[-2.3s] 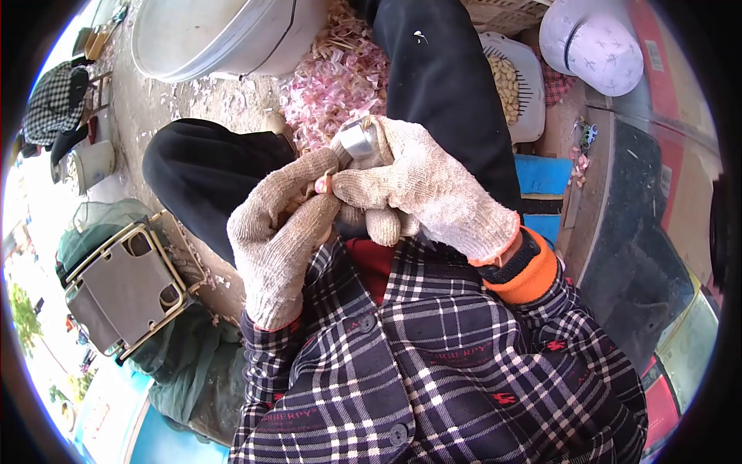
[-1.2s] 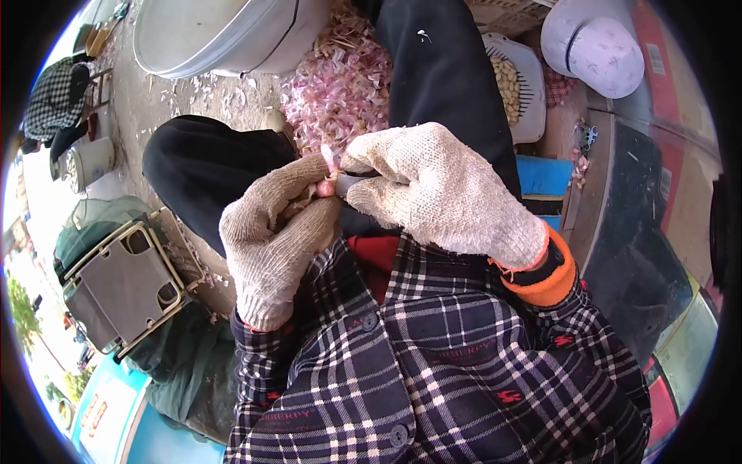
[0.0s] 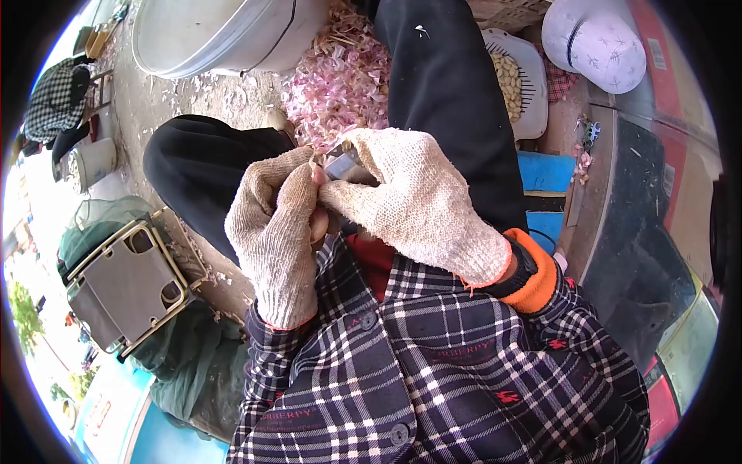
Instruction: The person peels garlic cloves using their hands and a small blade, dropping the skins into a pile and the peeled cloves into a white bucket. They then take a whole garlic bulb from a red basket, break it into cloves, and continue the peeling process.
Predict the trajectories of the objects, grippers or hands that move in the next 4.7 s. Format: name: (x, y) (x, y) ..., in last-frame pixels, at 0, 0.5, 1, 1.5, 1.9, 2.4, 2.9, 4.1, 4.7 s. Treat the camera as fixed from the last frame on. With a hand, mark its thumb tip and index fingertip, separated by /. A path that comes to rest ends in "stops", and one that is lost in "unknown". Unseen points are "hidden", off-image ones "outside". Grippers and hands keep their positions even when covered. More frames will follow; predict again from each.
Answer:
small metal peeling blade: (343, 165) (370, 151) (375, 151) (370, 162) (372, 160) (370, 152) (562, 76) (409, 145) (396, 134)
garlic clove: (318, 174) (323, 199) (323, 183) (323, 187) (307, 207) (292, 189) (516, 62) hidden hidden
garlic clove: hidden hidden hidden hidden hidden hidden hidden (348, 197) (335, 172)
partial garlic bulb with pink skin: (318, 225) (304, 249) (315, 227) (309, 242) (287, 245) (280, 238) (332, 193) (335, 225) (307, 223)
left hand: (305, 162)/(309, 160) (297, 179)/(320, 181) (301, 167)/(314, 152) (309, 173)/(332, 171) (276, 182)/(312, 170) (263, 181)/(289, 140) (308, 152)/(334, 123) (319, 174)/(330, 154) (301, 170)/(331, 149)
right hand: (325, 182)/(349, 165) (340, 194)/(338, 184) (335, 171)/(354, 180) (335, 195)/(340, 191) (350, 206)/(335, 199) (349, 182)/(359, 166) (518, 75)/(516, 68) (367, 180)/(357, 175) (346, 167)/(347, 160)

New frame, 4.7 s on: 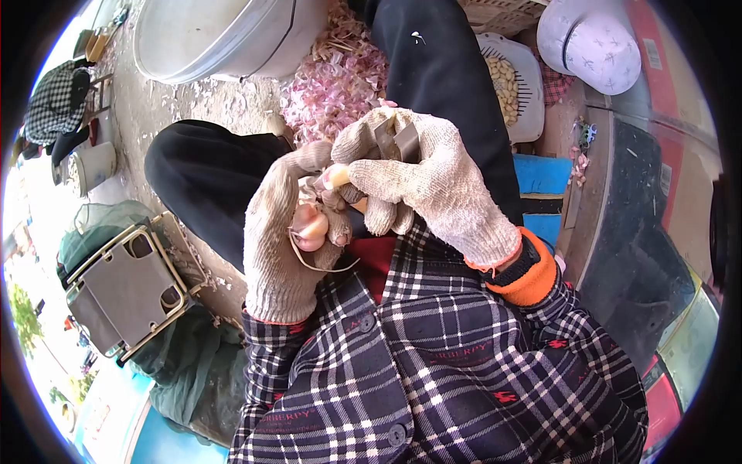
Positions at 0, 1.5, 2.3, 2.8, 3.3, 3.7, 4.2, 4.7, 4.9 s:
small metal peeling blade: (395, 138) (383, 155) (383, 165) (389, 129) (374, 159) (400, 136) (402, 145) (481, 160) (532, 116)
garlic clove: (336, 176) (325, 186) (324, 192) (310, 178) (359, 177) (352, 170) (332, 174) hidden hidden
partial garlic bulb with pink skin: (308, 226) (314, 228) (312, 237) (290, 230) (333, 228) (337, 236) (329, 226) (256, 181) (282, 155)
left hand: (302, 174)/(332, 154) (299, 175)/(318, 159) (295, 171)/(331, 168) (272, 165)/(316, 151) (335, 163)/(346, 158) (349, 184)/(343, 160) (330, 178)/(318, 149) (256, 130)/(267, 118) (283, 114)/(290, 109)
right hand: (346, 171)/(348, 164) (340, 182)/(345, 180) (335, 197)/(336, 193) (351, 157)/(355, 143) (354, 180)/(357, 163) (360, 167)/(355, 157) (353, 170)/(357, 162) (535, 51)/(499, 43) (561, 36)/(535, 30)

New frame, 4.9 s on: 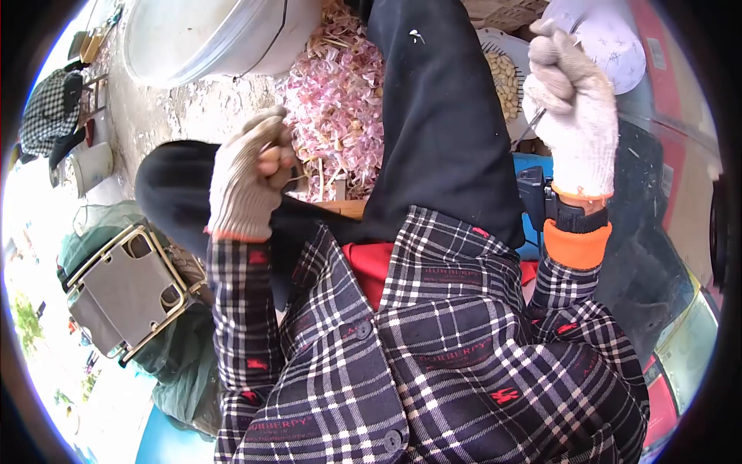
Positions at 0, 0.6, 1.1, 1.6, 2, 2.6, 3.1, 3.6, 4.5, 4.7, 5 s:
small metal peeling blade: (534, 121) hidden hidden (583, 131) (400, 155) (577, 112) (409, 173) (387, 178) (415, 163) (407, 167) (385, 170)
garlic clove: hidden hidden hidden (354, 141) (420, 119) (548, 94) hidden hidden hidden hidden hidden
partial garlic bulb with pink skin: (274, 160) hidden hidden (338, 153) (333, 210) (366, 184) (365, 177) (358, 185) (347, 200) (339, 204) (347, 185)
left hand: (273, 119)/(281, 112) (337, 165)/(339, 171) (332, 176)/(335, 183) (345, 129)/(356, 135) (342, 138)/(359, 138) (340, 163)/(342, 132) (339, 164)/(333, 124) (332, 153)/(337, 143) (295, 165)/(329, 157) (300, 155)/(335, 151) (290, 151)/(310, 145)
right hand: (567, 37)/(539, 29) (546, 144)/(535, 147) (531, 158)/(523, 160) (549, 120)/(548, 122) (363, 169)/(379, 141) (556, 106)/(558, 102) (364, 185)/(369, 162) (346, 177)/(361, 145) (361, 201)/(351, 192) (361, 186)/(352, 177) (345, 203)/(343, 169)

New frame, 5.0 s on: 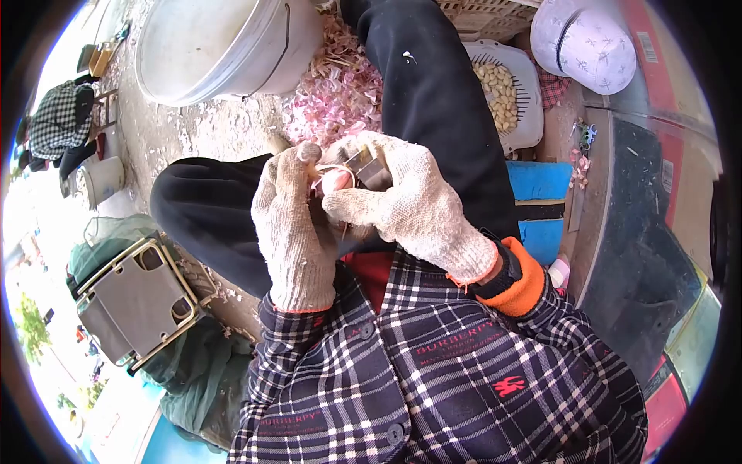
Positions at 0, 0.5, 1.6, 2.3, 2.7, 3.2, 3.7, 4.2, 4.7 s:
small metal peeling blade: (369, 167) (379, 123) (370, 141) (354, 177) (359, 166) (367, 150) (339, 188) (336, 205) (336, 217)
partial garlic bulb with pink skin: (336, 182) (322, 129) (334, 164) (316, 201) (308, 219) (303, 213) (297, 206) hidden hidden
garlic clove: hidden hidden hidden (339, 172) (328, 175) (316, 179) (303, 183) (312, 198) (319, 211)
left hand: (286, 153)/(304, 149) (272, 147)/(291, 143) (290, 166)/(315, 143) (322, 173)/(327, 166) (301, 179)/(303, 164) (307, 171)/(324, 157) (275, 173)/(309, 159) (291, 181)/(309, 178) (306, 188)/(323, 200)
right hand: (334, 197)/(332, 169) (339, 134)/(339, 146) (335, 165)/(326, 152) (345, 185)/(336, 152) (360, 123)/(357, 121) (325, 165)/(337, 165) (343, 205)/(344, 173) (335, 225)/(337, 188) (338, 232)/(343, 202)

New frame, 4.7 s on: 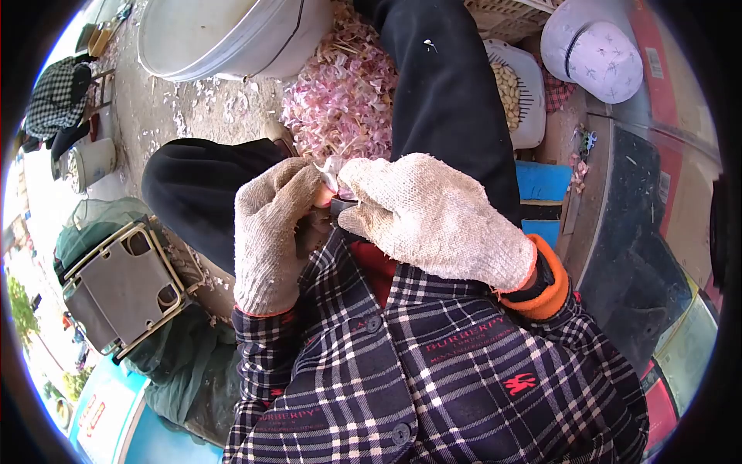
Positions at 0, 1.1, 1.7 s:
small metal peeling blade: (342, 203) (347, 193) (367, 162)
garlic clove: (323, 196) (318, 183) (302, 175)
left hand: (312, 171)/(328, 185) (312, 184)/(326, 170) (326, 182)/(305, 149)
right hand: (343, 219)/(350, 188) (347, 203)/(348, 212) (373, 172)/(375, 141)

